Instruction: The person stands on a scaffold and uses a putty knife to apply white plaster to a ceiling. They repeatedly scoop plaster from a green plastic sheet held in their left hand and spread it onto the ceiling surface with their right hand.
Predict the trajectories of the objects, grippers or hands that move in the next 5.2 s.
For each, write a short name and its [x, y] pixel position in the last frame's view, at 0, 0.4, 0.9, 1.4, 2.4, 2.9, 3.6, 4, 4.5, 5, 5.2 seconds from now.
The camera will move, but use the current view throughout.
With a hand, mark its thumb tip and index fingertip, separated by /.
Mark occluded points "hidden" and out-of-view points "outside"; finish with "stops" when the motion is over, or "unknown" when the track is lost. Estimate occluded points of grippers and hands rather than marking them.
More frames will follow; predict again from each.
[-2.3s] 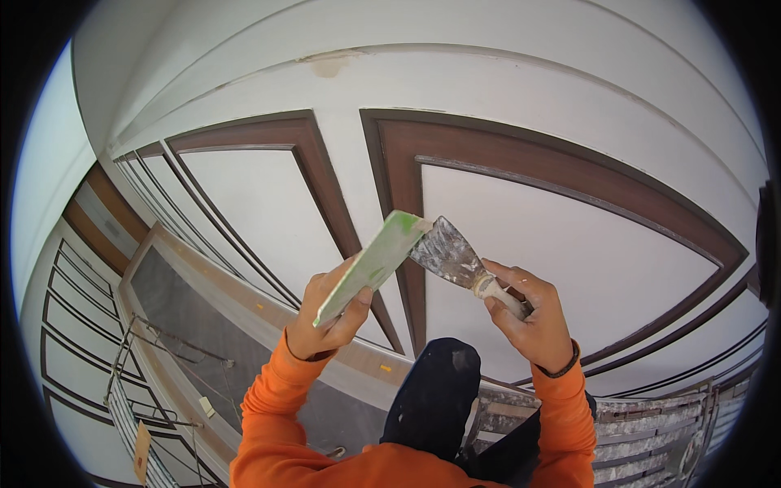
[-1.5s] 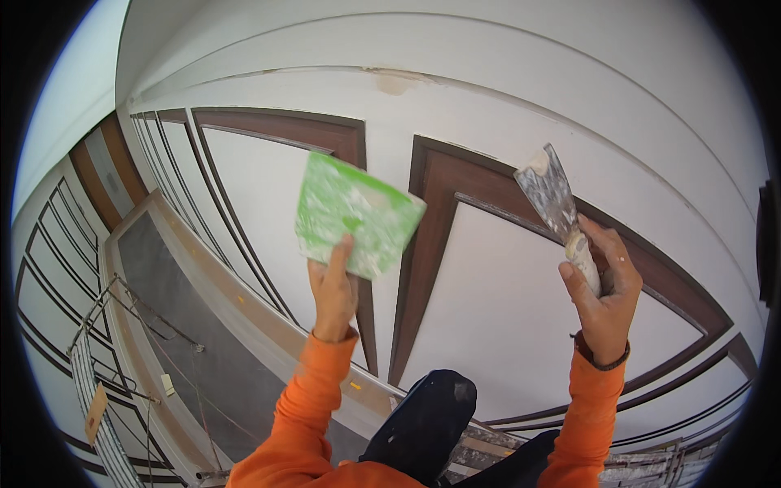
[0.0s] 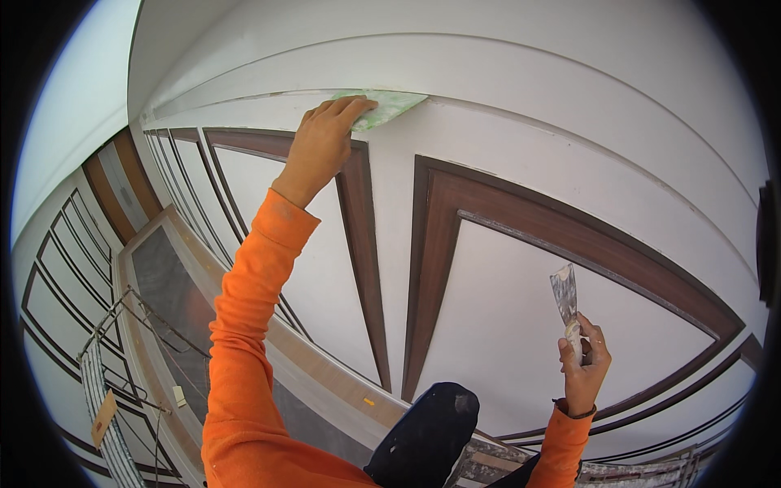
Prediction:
green plastic spreader sheet: [376, 106] [375, 106] [381, 99] [380, 94] [340, 94] [393, 255] [448, 351] [430, 355] [393, 316] [441, 316] [484, 326]
metal putty knife: [569, 312] [569, 314] [566, 317] [565, 320] [568, 324] [534, 324] [514, 312] [494, 341] [528, 342] [600, 351] [631, 366]
left hand: [338, 130]/[371, 103] [341, 121]/[371, 103] [339, 113]/[372, 96] [338, 96]/[370, 84] [301, 103]/[325, 85] [372, 274]/[360, 238] [429, 369]/[427, 315] [398, 353]/[419, 320] [364, 330]/[380, 307] [434, 343]/[438, 316] [471, 359]/[483, 331]
right hand: [561, 341]/[577, 317] [561, 342]/[576, 319] [560, 343]/[574, 321] [559, 344]/[572, 322] [561, 348]/[574, 325] [530, 354]/[545, 324] [520, 356]/[535, 318] [516, 360]/[508, 344] [528, 365]/[533, 347] [595, 372]/[610, 351] [621, 387]/[633, 373]

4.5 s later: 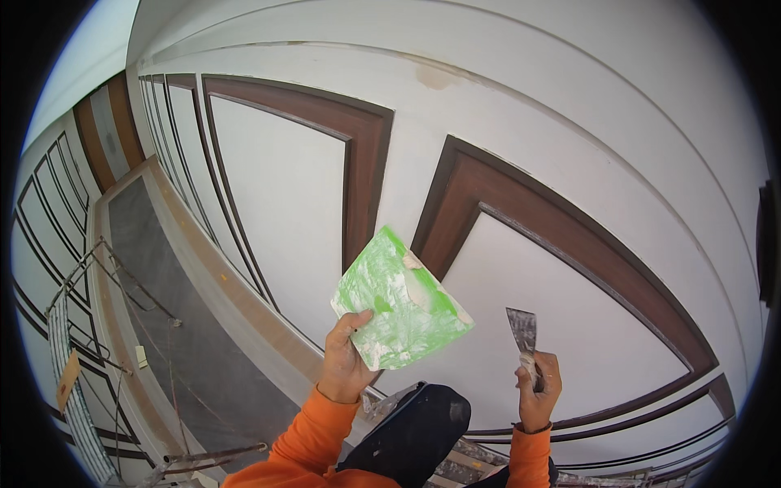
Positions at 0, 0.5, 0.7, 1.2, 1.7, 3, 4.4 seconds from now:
green plastic spreader sheet: [398, 304] [447, 310] [492, 326] [493, 355] [500, 372] [467, 361] [446, 109]
metal putty knife: [526, 346] [594, 364] [620, 382] [613, 408] [552, 370] [614, 271] [499, 300]
left hand: [365, 317]/[383, 292] [438, 338]/[443, 309] [476, 359]/[489, 330] [475, 385]/[487, 365] [500, 399]/[511, 382] [454, 387]/[447, 367] [415, 140]/[457, 100]
right hand: [523, 369]/[531, 352] [589, 384]/[602, 365] [610, 401]/[619, 389] [599, 429]/[621, 407] [547, 404]/[572, 362] [605, 315]/[621, 286] [504, 319]/[509, 297]

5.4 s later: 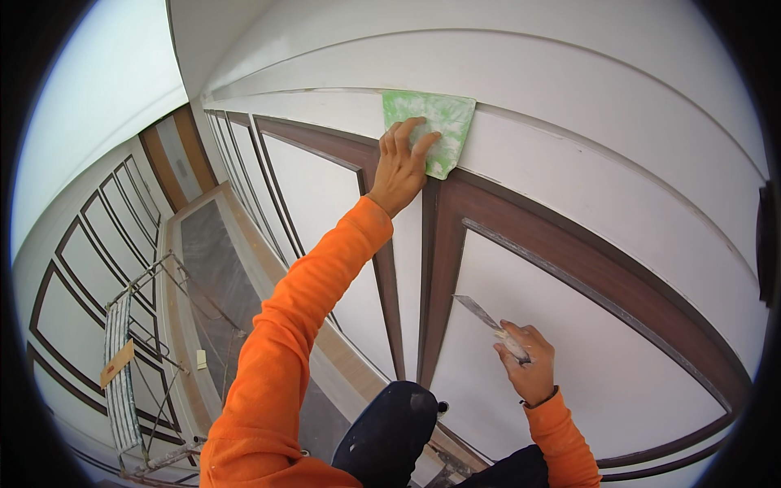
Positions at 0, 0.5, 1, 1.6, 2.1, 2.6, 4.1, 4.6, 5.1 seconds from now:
green plastic spreader sheet: [430, 128] [430, 131] [419, 117] [409, 116] [404, 110] [400, 102] [385, 86] [352, 146] [402, 153]
left hand: [413, 159]/[437, 133] [411, 157]/[437, 135] [378, 137]/[409, 120] [364, 134]/[394, 119] [366, 127]/[395, 111] [357, 110]/[390, 99] [344, 89]/[375, 81] [342, 165]/[347, 132] [398, 150]/[395, 130]

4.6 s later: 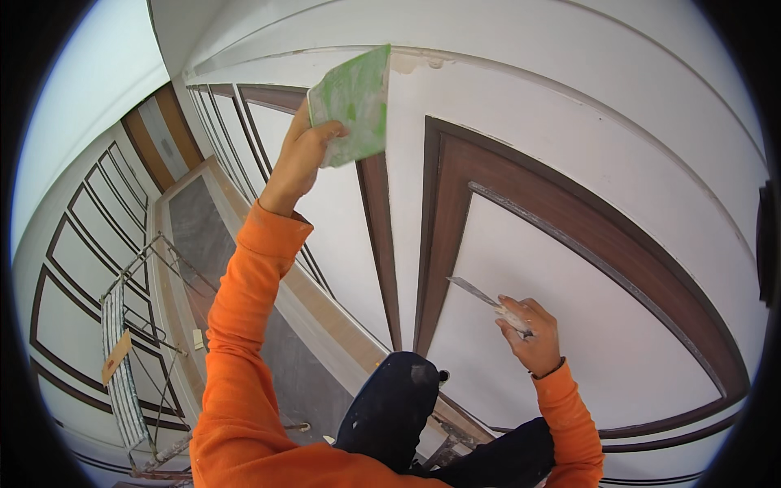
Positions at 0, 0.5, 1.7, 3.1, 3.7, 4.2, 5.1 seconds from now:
green plastic spreader sheet: [350, 107] [406, 113] [396, 64] [416, 39] [346, 46] [377, 57] [377, 54]
left hand: [340, 127]/[345, 92] [402, 111]/[397, 90] [364, 59]/[380, 54] [374, 18]/[399, 28] [306, 43]/[328, 45] [343, 53]/[356, 51] [345, 51]/[361, 50]

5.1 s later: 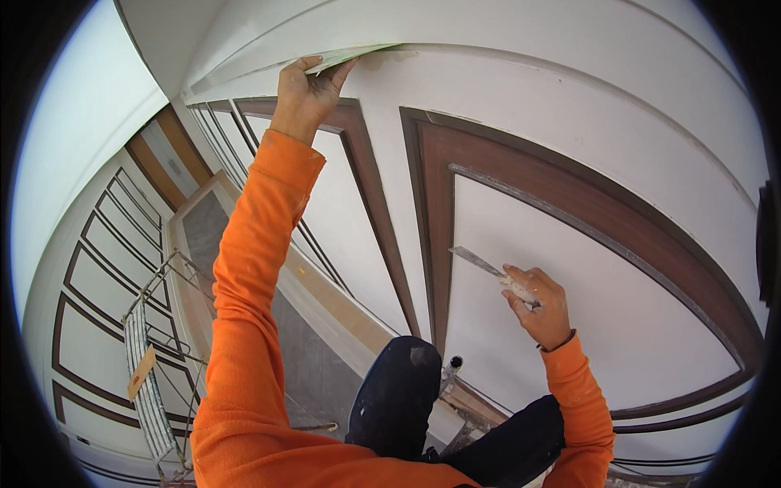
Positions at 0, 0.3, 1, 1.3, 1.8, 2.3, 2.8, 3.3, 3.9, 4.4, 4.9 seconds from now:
green plastic spreader sheet: [347, 55] [344, 56] [313, 66] [271, 78] [344, 68] [351, 61] [353, 59] [355, 54] [304, 94] [325, 107] [350, 103]
metal putty knife: [498, 274] [499, 274] [494, 274] [494, 274] [494, 279] [493, 276] [494, 274] [493, 277] [489, 279] [480, 285] [481, 284]
left hand: [315, 58]/[331, 53] [313, 56]/[328, 51] [282, 81]/[302, 69] [254, 85]/[261, 73] [302, 94]/[339, 65] [312, 88]/[346, 60] [318, 80]/[348, 56] [319, 65]/[343, 52] [283, 107]/[299, 88] [319, 108]/[321, 99] [351, 104]/[341, 96]
right hand: [509, 293]/[507, 267] [509, 293]/[508, 267] [508, 293]/[505, 267] [508, 293]/[505, 267] [506, 296]/[503, 269] [506, 294]/[503, 269] [506, 293]/[503, 267] [506, 294]/[502, 269] [504, 297]/[499, 272] [496, 300]/[488, 277] [495, 300]/[489, 275]

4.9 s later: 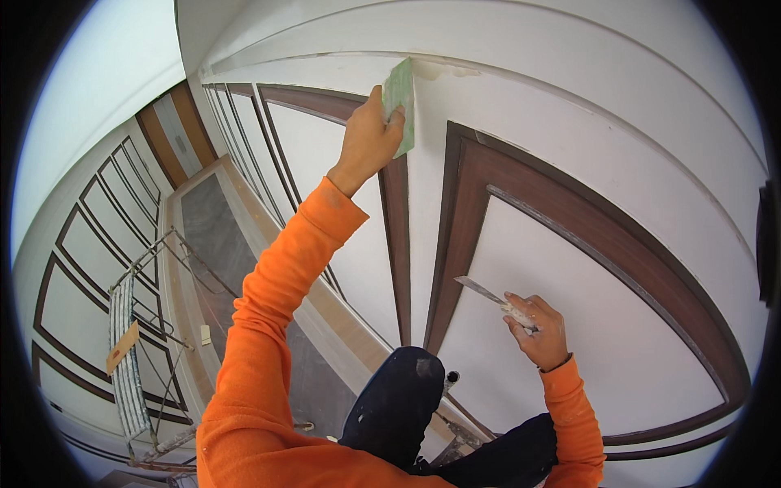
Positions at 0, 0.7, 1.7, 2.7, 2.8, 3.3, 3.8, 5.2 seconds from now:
green plastic spreader sheet: [399, 107] [391, 239] [424, 275] [410, 237] [383, 179] [441, 94] [441, 92] [438, 85]
metal putty knife: [499, 303] [497, 292] [522, 315] [539, 317] [539, 315] [540, 324] [540, 325] [547, 326]
left hand: [401, 108]/[391, 98] [378, 256]/[368, 225] [415, 299]/[413, 272] [388, 253]/[390, 227] [383, 212]/[377, 182] [422, 126]/[451, 93] [425, 122]/[454, 91] [402, 116]/[439, 83]
right hand: [510, 319]/[509, 295] [506, 332]/[510, 299] [529, 352]/[538, 315] [547, 338]/[546, 316] [545, 336]/[544, 314] [542, 341]/[543, 319] [542, 342]/[544, 320] [549, 341]/[553, 320]

